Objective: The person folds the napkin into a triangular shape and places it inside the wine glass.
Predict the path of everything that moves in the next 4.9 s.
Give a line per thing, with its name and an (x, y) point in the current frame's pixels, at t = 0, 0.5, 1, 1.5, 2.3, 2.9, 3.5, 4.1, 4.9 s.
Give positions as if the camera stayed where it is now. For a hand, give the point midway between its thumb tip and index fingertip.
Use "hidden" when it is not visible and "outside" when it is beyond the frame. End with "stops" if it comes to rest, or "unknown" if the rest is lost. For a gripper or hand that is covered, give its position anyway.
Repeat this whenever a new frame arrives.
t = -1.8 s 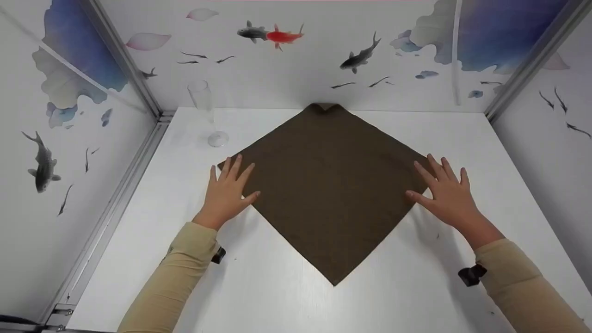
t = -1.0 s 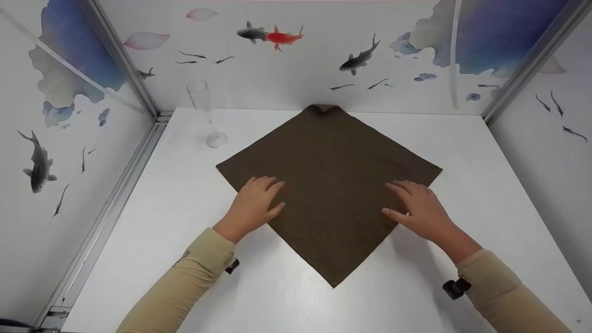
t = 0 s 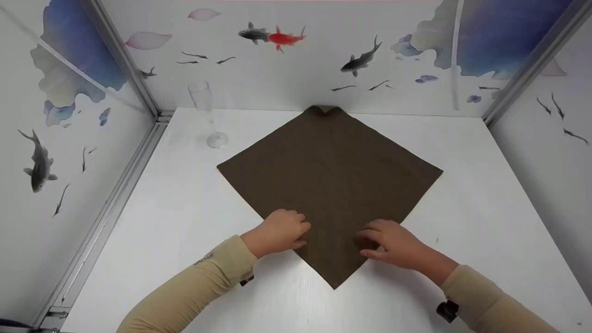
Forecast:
left hand: (308, 238) (314, 256) (311, 257) (312, 256) (315, 244) (313, 240) (320, 237) (325, 239) (327, 241)
right hand: (363, 245) (362, 264) (362, 264) (361, 255) (361, 252) (358, 243) (355, 240) (355, 239) (348, 244)

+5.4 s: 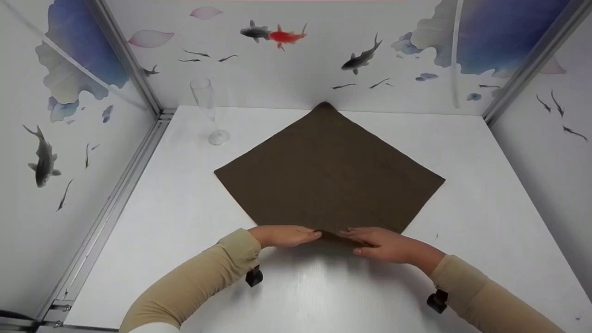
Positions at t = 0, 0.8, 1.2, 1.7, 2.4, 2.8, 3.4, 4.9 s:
left hand: (325, 235) (327, 228) (327, 225) (325, 212) (324, 213) (304, 211) (283, 208) (260, 210)
right hand: (351, 242) (363, 245) (375, 246) (369, 226) (363, 227) (362, 215) (362, 197) (355, 154)

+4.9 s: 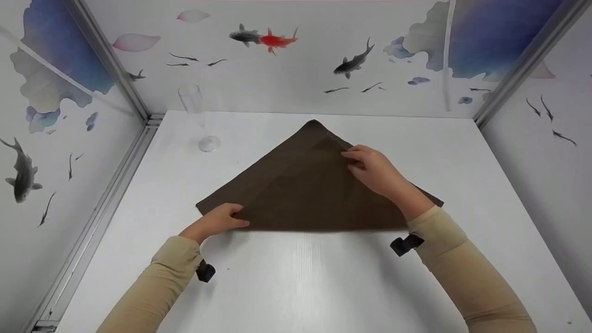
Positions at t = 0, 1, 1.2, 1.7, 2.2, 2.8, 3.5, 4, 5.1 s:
dark brown cloth napkin: (317, 188) (316, 183) (316, 183) (316, 182) (316, 180) (316, 179) stops
left hand: (253, 219) (244, 200) (243, 198) (241, 194) (242, 189) (242, 185) (242, 181) (244, 177) (250, 172)
right hand: (349, 162) (346, 145) (343, 146) (337, 144) (337, 144) (334, 145) (329, 148) (328, 143) (325, 138)

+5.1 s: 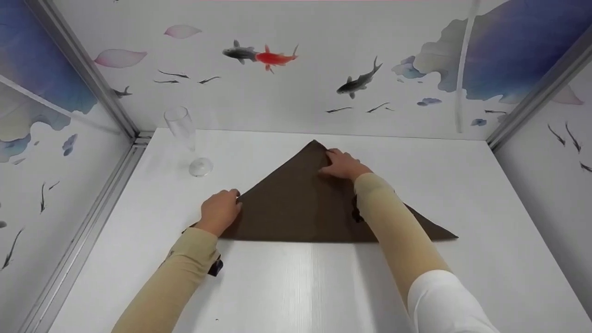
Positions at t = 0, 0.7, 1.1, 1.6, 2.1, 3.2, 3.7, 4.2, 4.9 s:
left hand: (244, 202) (266, 203) (282, 201) (291, 201) (297, 210) unknown

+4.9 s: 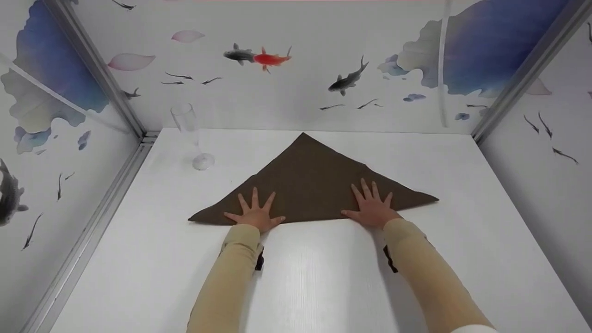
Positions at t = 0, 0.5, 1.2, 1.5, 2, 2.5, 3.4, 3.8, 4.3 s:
left hand: (285, 205) (279, 203) (286, 220) (290, 221) (291, 221) (291, 221) (261, 227) (246, 234) (248, 236)
right hand: (351, 199) (352, 196) (356, 195) (357, 194) (345, 198) (332, 213) stops

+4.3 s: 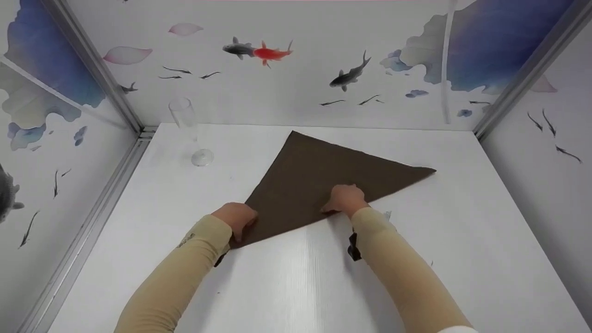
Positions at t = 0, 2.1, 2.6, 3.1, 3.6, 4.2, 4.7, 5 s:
dark brown cloth napkin: (310, 184) (322, 181) (324, 182) stops
left hand: (248, 233) (291, 248) (301, 250) (309, 252) (315, 254) (321, 253) stops
right hand: (334, 208) (353, 184) (355, 181) unknown

